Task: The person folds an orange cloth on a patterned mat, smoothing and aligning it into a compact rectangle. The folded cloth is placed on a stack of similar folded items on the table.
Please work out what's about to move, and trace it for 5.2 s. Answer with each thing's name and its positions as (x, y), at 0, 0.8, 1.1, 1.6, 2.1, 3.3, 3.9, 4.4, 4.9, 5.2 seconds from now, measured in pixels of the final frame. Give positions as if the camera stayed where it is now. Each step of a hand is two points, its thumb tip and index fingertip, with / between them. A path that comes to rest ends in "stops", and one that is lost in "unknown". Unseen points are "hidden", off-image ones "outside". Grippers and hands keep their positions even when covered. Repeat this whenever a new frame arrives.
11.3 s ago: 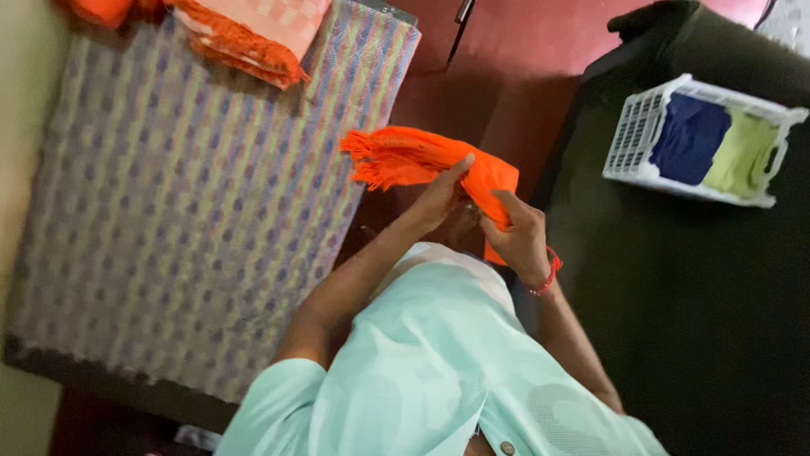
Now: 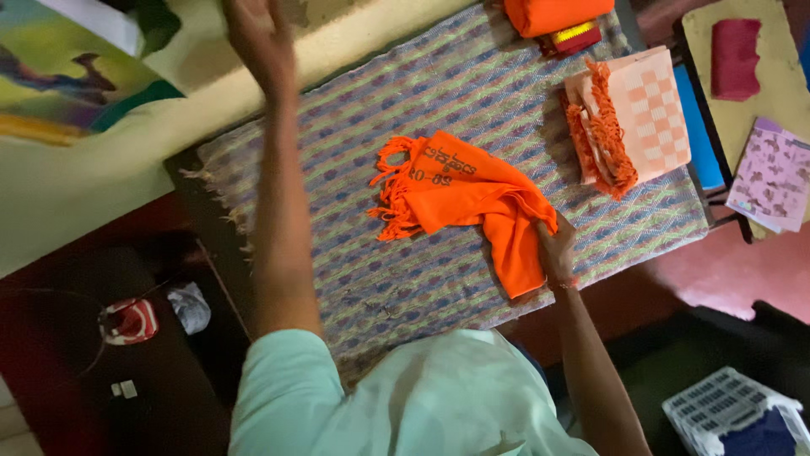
orange fringed cloth with printed text: (468, 196) (757, 348) outside outside outside outside outside outside outside outside
left hand: (285, 17)/(280, 18) (711, 322)/(724, 321) (789, 396)/(786, 385) outside outside outside outside outside outside outside
right hand: (539, 223)/(538, 217) (723, 435)/(756, 415) outside outside outside outside outside outside outside outside

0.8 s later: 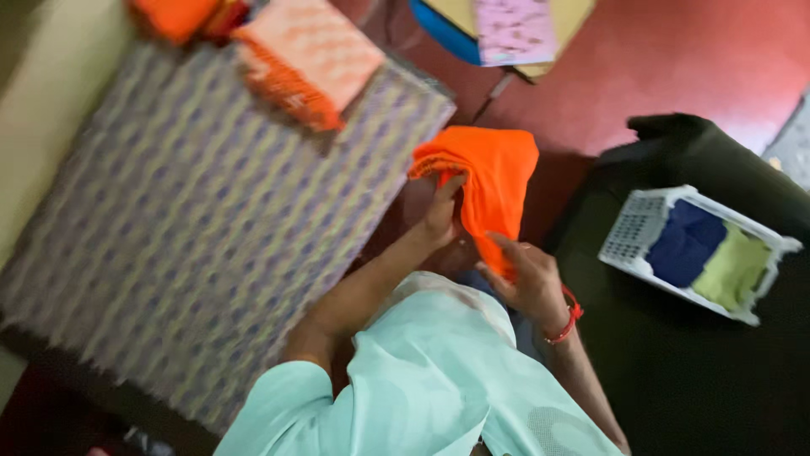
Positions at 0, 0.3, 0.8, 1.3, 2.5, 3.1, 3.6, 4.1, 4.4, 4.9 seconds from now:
orange fringed cloth with printed text: (487, 177) (599, 162) (668, 115) outside outside outside outside outside outside outside
left hand: (461, 178)/(479, 169) (579, 196)/(580, 187) (657, 132)/(656, 123) outside outside outside outside outside outside outside
right hand: (487, 269)/(493, 236) (626, 235)/(646, 218) (694, 138)/(699, 146) outside outside outside outside outside outside outside

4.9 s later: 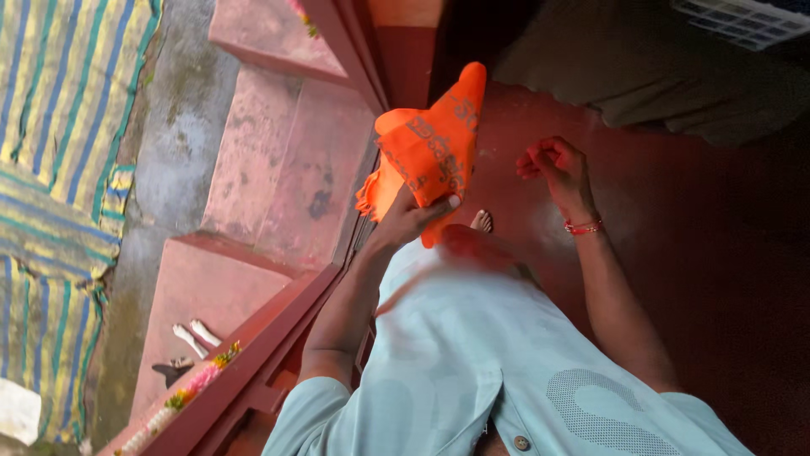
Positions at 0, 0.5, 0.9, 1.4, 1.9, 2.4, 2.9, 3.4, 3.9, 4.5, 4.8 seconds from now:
orange fringed cloth with printed text: (430, 152) (570, 153) (551, 177) (553, 190) (488, 229) (522, 269) (542, 265) (603, 247) (620, 253) (536, 236) (564, 227)
left hand: (455, 201)/(454, 180) (530, 188)/(548, 160) (549, 190)/(561, 159) (471, 180)/(488, 141) (387, 169)/(413, 141) (480, 249)/(512, 243) (533, 222)/(558, 224) (506, 189)/(537, 203) (537, 253)/(548, 211) (501, 181)/(506, 176) (498, 187)/(501, 167)
right hand: (535, 153)/(532, 154) (620, 157)/(637, 111) (605, 171)/(568, 170) (640, 215)/(623, 205) (592, 273)/(581, 246) (671, 256)/(620, 229) (631, 289)/(612, 260) (730, 257)/(726, 241) (727, 260)/(726, 234) (630, 252)/(622, 235) (672, 251)/(674, 232)

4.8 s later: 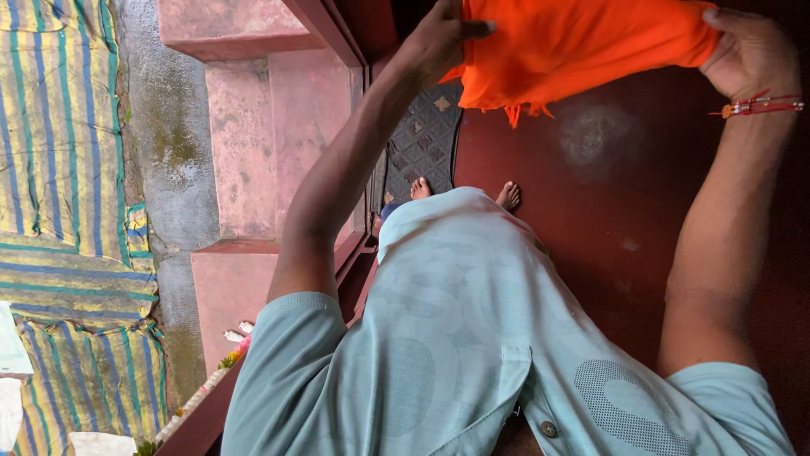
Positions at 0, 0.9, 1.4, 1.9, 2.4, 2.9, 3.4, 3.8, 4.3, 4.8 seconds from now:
orange fringed cloth with printed text: (576, 44) (610, 75) (672, 74) (688, 67) (665, 72) (595, 96) (644, 109) (632, 116) (689, 112) (702, 109)
left hand: (489, 24)/(486, 4) (522, 30)/outside (576, 22)/outside (614, 6)/outside (561, 27)/(555, 9) (531, 8)/(525, 21) (550, 79)/(535, 86) (559, 51)/(559, 60) (632, 100)/(615, 108) (670, 100)/(672, 106)
right hand: (710, 15)/outside (745, 84)/(758, 53) (792, 113)/outside (785, 102)/outside (789, 72)/(790, 62) (729, 61)/(732, 75) (741, 117)/(733, 131) (733, 121)/(733, 141) (743, 115)/(736, 129) (761, 117)/(746, 113)

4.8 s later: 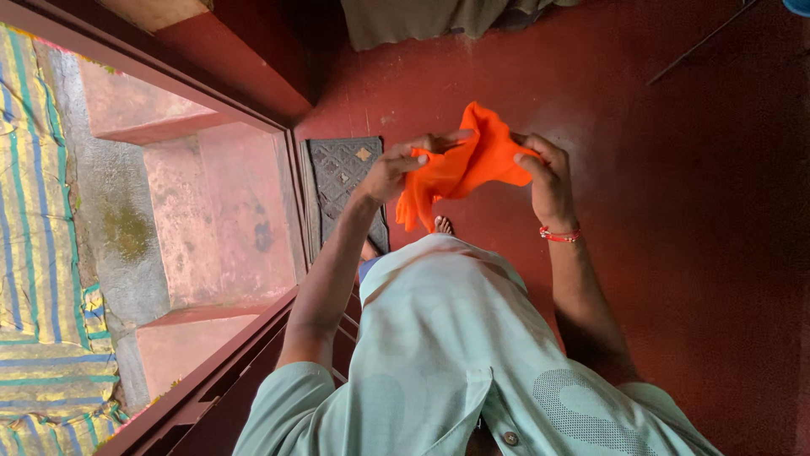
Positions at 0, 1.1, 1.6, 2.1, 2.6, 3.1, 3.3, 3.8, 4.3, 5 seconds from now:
orange fringed cloth with printed text: (466, 158) (418, 168) (383, 184) (412, 175) (447, 131) (446, 170) (429, 171) (397, 147) (405, 143) (437, 113)
left hand: (425, 157)/(436, 160) (405, 157)/(412, 142) (376, 175)/(390, 163) (381, 161)/(394, 149) (426, 100)/(439, 87) (378, 94)/(424, 109) (388, 128)/(418, 134) (371, 152)/(382, 136) (376, 143)/(378, 140) (388, 75)/(397, 74)
right hand: (520, 157)/(511, 154) (427, 180)/(426, 159) (425, 206)/(429, 183) (466, 170)/(485, 136) (446, 171)/(444, 138) (476, 133)/(465, 122) (465, 144)/(454, 131) (429, 169)/(424, 151) (431, 159)/(430, 149) (482, 87)/(481, 103)

